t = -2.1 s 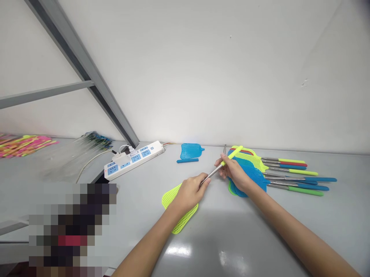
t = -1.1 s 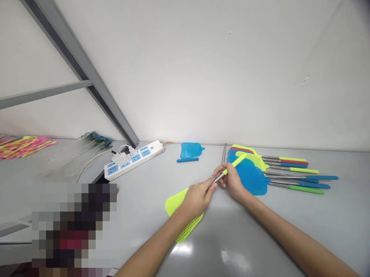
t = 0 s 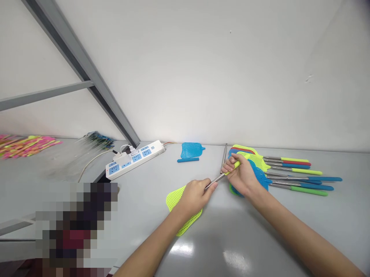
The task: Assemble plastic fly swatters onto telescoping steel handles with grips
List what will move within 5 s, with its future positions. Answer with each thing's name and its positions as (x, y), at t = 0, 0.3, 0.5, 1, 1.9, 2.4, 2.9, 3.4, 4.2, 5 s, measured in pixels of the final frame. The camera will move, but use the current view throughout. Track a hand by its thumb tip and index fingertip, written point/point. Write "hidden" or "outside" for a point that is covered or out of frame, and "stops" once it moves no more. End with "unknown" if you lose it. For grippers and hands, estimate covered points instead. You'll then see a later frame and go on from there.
neon yellow fly swatter with telescoping steel handle: (209, 185) (214, 184) (218, 186) (220, 188) (237, 171) (237, 166) (229, 162) (226, 162) hidden (267, 157)
left hand: (216, 184)/(210, 194) (217, 185)/(214, 195) (219, 188)/(213, 200) (221, 188)/(213, 202) (215, 181)/(204, 163) (208, 172)/(199, 162) (201, 167)/(193, 157) (198, 165)/(188, 155) (205, 173)/(208, 174) (205, 173)/(208, 175)
right hand: (232, 155)/(234, 163) (239, 150)/(247, 165) (240, 152)/(248, 168) (237, 154)/(243, 170) (262, 139)/(265, 153) (264, 143)/(265, 153) (230, 157)/(224, 156) (227, 156)/(225, 156) unknown

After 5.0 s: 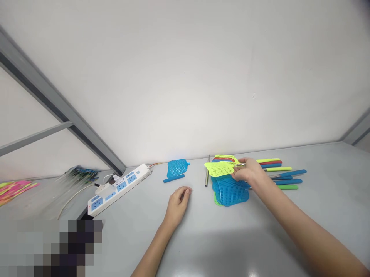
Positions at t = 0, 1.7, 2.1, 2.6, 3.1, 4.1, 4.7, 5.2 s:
neon yellow fly swatter with telescoping steel handle: (241, 165) (241, 163) (229, 168) (223, 176) (216, 179) (207, 193) (207, 203) (196, 219)
left hand: (189, 190)/(194, 192) (217, 171)/(216, 164) (194, 175)/(195, 171) (189, 190)/(188, 196) (182, 197)/(178, 193) (192, 209)/(189, 222) (202, 209)/(205, 215) (216, 214)/(214, 220)

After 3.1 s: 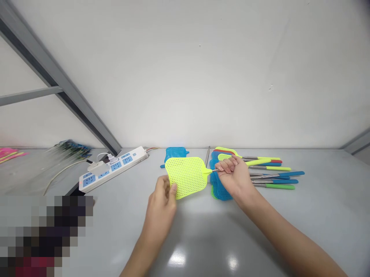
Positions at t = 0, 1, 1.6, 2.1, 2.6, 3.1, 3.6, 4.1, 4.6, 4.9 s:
neon yellow fly swatter with telescoping steel handle: (217, 170) (207, 183) (204, 192) (191, 206) (210, 203) (209, 200) (200, 193) (169, 217) (175, 213) (174, 211)
left hand: (180, 183)/(176, 179) (190, 197)/(185, 208) (199, 198)/(201, 203) (211, 204)/(209, 209) (217, 203)/(212, 211) (216, 200)/(204, 209) (203, 193)/(191, 203) (215, 207)/(210, 213) (217, 203)/(210, 210) (214, 202)/(207, 210)
right hand: (232, 156)/(238, 167) (250, 146)/(255, 161) (243, 171)/(247, 185) (229, 183)/(232, 201) (243, 178)/(242, 199) (244, 179)/(245, 198) (255, 177)/(258, 193) (233, 183)/(234, 202) (244, 178)/(247, 197) (250, 178)/(256, 194)

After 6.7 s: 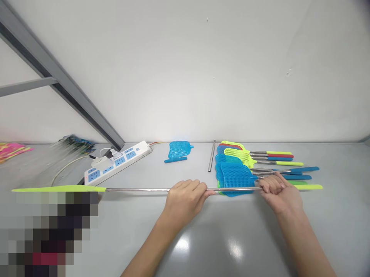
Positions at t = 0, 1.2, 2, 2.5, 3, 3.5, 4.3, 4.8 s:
neon yellow fly swatter with telescoping steel handle: (170, 190) (190, 188) (166, 199) (167, 197) (170, 197) (172, 195) (215, 180) (210, 177)
left hand: (209, 191)/(198, 196) (210, 189)/(204, 193) (222, 196)/(210, 201) (218, 195)/(208, 198) (216, 195)/(210, 199) (213, 191)/(208, 195) (213, 193)/(216, 196) (188, 171)/(198, 172)
right hand: (271, 175)/(281, 188) (267, 174)/(278, 186) (260, 177)/(270, 188) (261, 175)/(271, 188) (262, 172)/(271, 186) (259, 170)/(264, 180) (244, 170)/(242, 177) (252, 168)/(252, 176)

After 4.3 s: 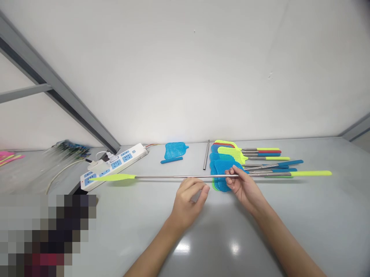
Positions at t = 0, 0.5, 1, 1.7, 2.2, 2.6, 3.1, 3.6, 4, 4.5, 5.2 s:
neon yellow fly swatter with telescoping steel handle: (208, 176) (204, 174) (202, 169) (215, 170) (224, 171) (239, 180) (241, 183) (238, 192) (245, 188) (237, 183) (224, 190)
left hand: (206, 188)/(210, 191) (183, 170)/(192, 170) (180, 169)/(184, 167) (166, 167)/(173, 166) (174, 168)/(182, 168) (184, 172)/(194, 181) (199, 182)/(198, 204) (207, 190)/(204, 209) (197, 184)/(201, 207) (183, 179)/(187, 198) (175, 183)/(195, 186)
right hand: (235, 166)/(234, 173) (242, 164)/(242, 171) (250, 164)/(250, 161) (259, 165)/(255, 161) (256, 163)/(248, 161) (249, 164)/(250, 177) (258, 166)/(264, 182) (246, 174)/(247, 193) (247, 173)/(249, 191) (256, 171)/(262, 182) (246, 174)/(254, 185)

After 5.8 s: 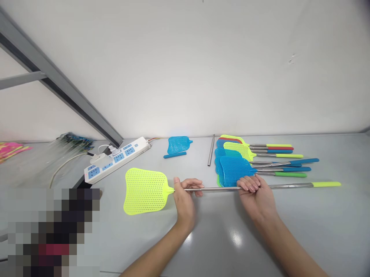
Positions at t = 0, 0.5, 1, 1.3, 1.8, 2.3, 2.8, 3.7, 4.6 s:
neon yellow fly swatter with telescoping steel handle: (232, 189) (234, 189) (232, 193) (235, 190) (234, 189) (232, 190) (240, 190) (233, 195) (234, 192)
left hand: (177, 178)/(200, 184) (184, 180)/(204, 186) (193, 184)/(214, 190) (199, 182)/(218, 189) (196, 179)/(212, 183) (194, 179)/(210, 186) (189, 178)/(208, 183) (206, 181)/(227, 192) (204, 180)/(224, 191)
right hand: (253, 174)/(260, 187) (253, 176)/(261, 188) (250, 176)/(254, 190) (250, 174)/(258, 185) (247, 175)/(255, 186) (245, 176)/(254, 188) (249, 176)/(255, 188) (249, 177)/(254, 191) (245, 178)/(252, 189)

